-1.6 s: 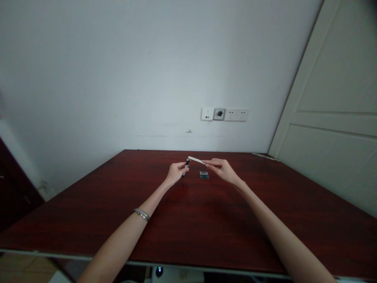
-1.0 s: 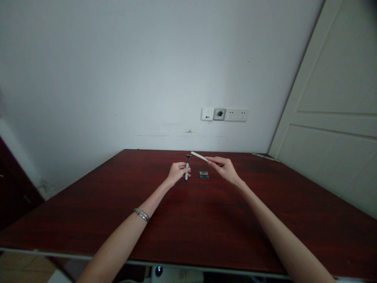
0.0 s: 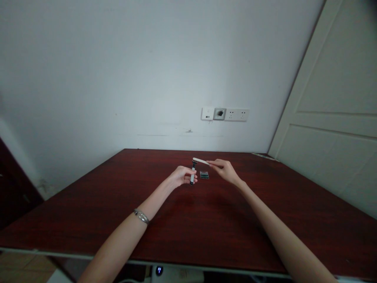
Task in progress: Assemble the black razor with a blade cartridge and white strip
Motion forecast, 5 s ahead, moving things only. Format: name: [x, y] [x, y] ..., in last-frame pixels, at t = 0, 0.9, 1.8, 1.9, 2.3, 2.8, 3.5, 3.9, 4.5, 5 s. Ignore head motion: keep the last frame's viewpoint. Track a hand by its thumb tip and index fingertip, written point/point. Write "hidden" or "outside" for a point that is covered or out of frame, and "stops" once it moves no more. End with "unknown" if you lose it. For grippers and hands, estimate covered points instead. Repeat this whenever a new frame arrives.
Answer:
black and grey razor handle: [193, 173] [192, 171] [191, 169] [191, 169] [190, 170] [190, 172] [191, 169] [191, 169] [190, 167] [192, 165]
white toothbrush-like strip: [208, 164] [213, 159] [204, 166] [202, 168] [201, 172] [202, 174] [200, 175] [198, 174] [200, 167] [207, 169]
left hand: [196, 173]/[196, 174] [196, 172]/[195, 172] [196, 171]/[194, 169] [196, 171]/[194, 169] [195, 172]/[193, 170] [195, 173]/[194, 171] [195, 171]/[194, 168] [195, 171]/[195, 168] [194, 170]/[194, 167] [193, 169]/[194, 164]
right hand: [211, 166]/[207, 162] [213, 161]/[211, 156] [203, 169]/[200, 175] [202, 169]/[200, 175] [202, 170]/[200, 176] [202, 172]/[200, 179] [200, 175]/[199, 181] [199, 172]/[197, 178] [202, 169]/[198, 171] [213, 169]/[204, 166]

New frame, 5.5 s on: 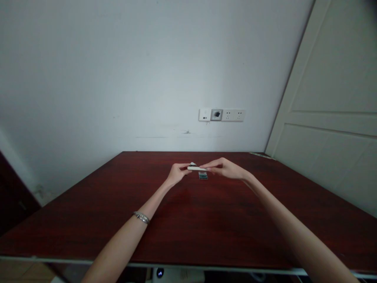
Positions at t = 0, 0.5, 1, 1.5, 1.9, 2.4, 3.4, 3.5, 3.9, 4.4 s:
white toothbrush-like strip: [204, 169] [205, 170] [210, 156] [206, 156] [204, 156] [204, 155] [196, 166] [200, 162] [196, 168] [204, 160]
right hand: [209, 169]/[200, 165] [211, 168]/[202, 165] [211, 158]/[206, 156] [206, 158]/[202, 156] [204, 157]/[201, 156] [205, 155]/[202, 154] [200, 165]/[193, 159] [201, 164]/[195, 157] [200, 167]/[192, 160] [206, 162]/[200, 155]

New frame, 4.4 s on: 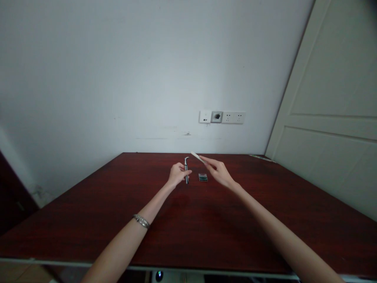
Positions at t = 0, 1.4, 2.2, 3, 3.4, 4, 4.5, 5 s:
white toothbrush-like strip: [204, 162] [203, 174] [197, 180] [208, 172] [205, 177] [208, 173] [205, 173] [201, 178]
right hand: [206, 164]/[200, 157] [204, 176]/[201, 171] [195, 183]/[192, 183] [210, 174]/[210, 181] [207, 175]/[212, 184] [209, 172]/[210, 179] [201, 168]/[202, 172] [197, 170]/[198, 176]

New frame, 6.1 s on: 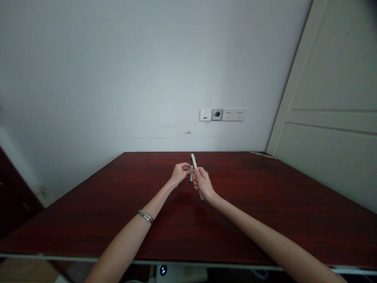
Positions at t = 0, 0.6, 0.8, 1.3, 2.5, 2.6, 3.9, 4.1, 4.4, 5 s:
black and grey razor handle: [191, 171] [188, 167] [185, 165] [185, 164] [187, 166] stops
white toothbrush-like strip: [197, 174] [197, 177] [206, 169] [211, 173] [208, 186] stops
left hand: [196, 171]/[192, 169] [192, 168]/[189, 167] [190, 166]/[187, 164] [190, 164]/[187, 163] [193, 166]/[189, 165] stops
right hand: [194, 169]/[194, 175] [195, 171]/[194, 175] [203, 164]/[201, 166] [206, 171]/[204, 169] [208, 186]/[202, 185] [208, 185]/[202, 181] [204, 174]/[203, 174] stops

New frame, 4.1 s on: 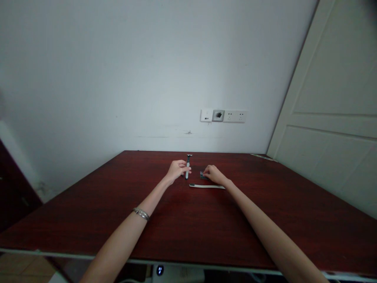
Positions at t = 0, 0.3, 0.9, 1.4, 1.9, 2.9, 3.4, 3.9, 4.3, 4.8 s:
razor blade cartridge: hidden hidden [201, 173] [201, 170] [195, 168] [194, 166] [195, 165] [196, 158] stops
left hand: [192, 168]/[190, 167] [192, 168]/[190, 167] [192, 168]/[189, 166] [192, 169]/[190, 167] [192, 168]/[191, 166] [190, 165]/[188, 163] [188, 162]/[186, 161] [195, 171]/[191, 168] [198, 177]/[192, 172] [198, 178]/[193, 173]
right hand: [203, 175]/[203, 176] [203, 175]/[203, 176] [203, 174]/[202, 176] [203, 169]/[201, 171] [198, 168]/[196, 171] [197, 168]/[194, 165] [198, 165]/[195, 163] [200, 160]/[198, 157] [200, 161]/[198, 157] [199, 162]/[196, 159]

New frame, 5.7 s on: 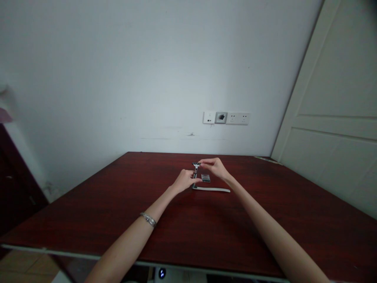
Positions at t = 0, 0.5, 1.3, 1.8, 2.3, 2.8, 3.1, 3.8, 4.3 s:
black and grey razor handle: [195, 175] [195, 175] [193, 172] [190, 170] [189, 169] [195, 170] [195, 175] stops
razor blade cartridge: [197, 164] [197, 164] [194, 159] [187, 157] [187, 156] [194, 160] [193, 166] [192, 170] [192, 170]
left hand: [202, 180]/[195, 182] [202, 178]/[196, 183] [199, 173]/[198, 171] [193, 167]/[193, 162] [193, 166]/[193, 163] [180, 158]/[182, 163] [181, 161]/[181, 164] [179, 164]/[178, 163] [186, 178]/[186, 170]
right hand: [202, 165]/[198, 165] [201, 165]/[198, 166] [205, 162]/[202, 160] [197, 176]/[200, 182] [190, 180]/[194, 184] [194, 176]/[198, 180] [194, 180]/[197, 182] [193, 181]/[197, 182] [204, 172]/[209, 178]

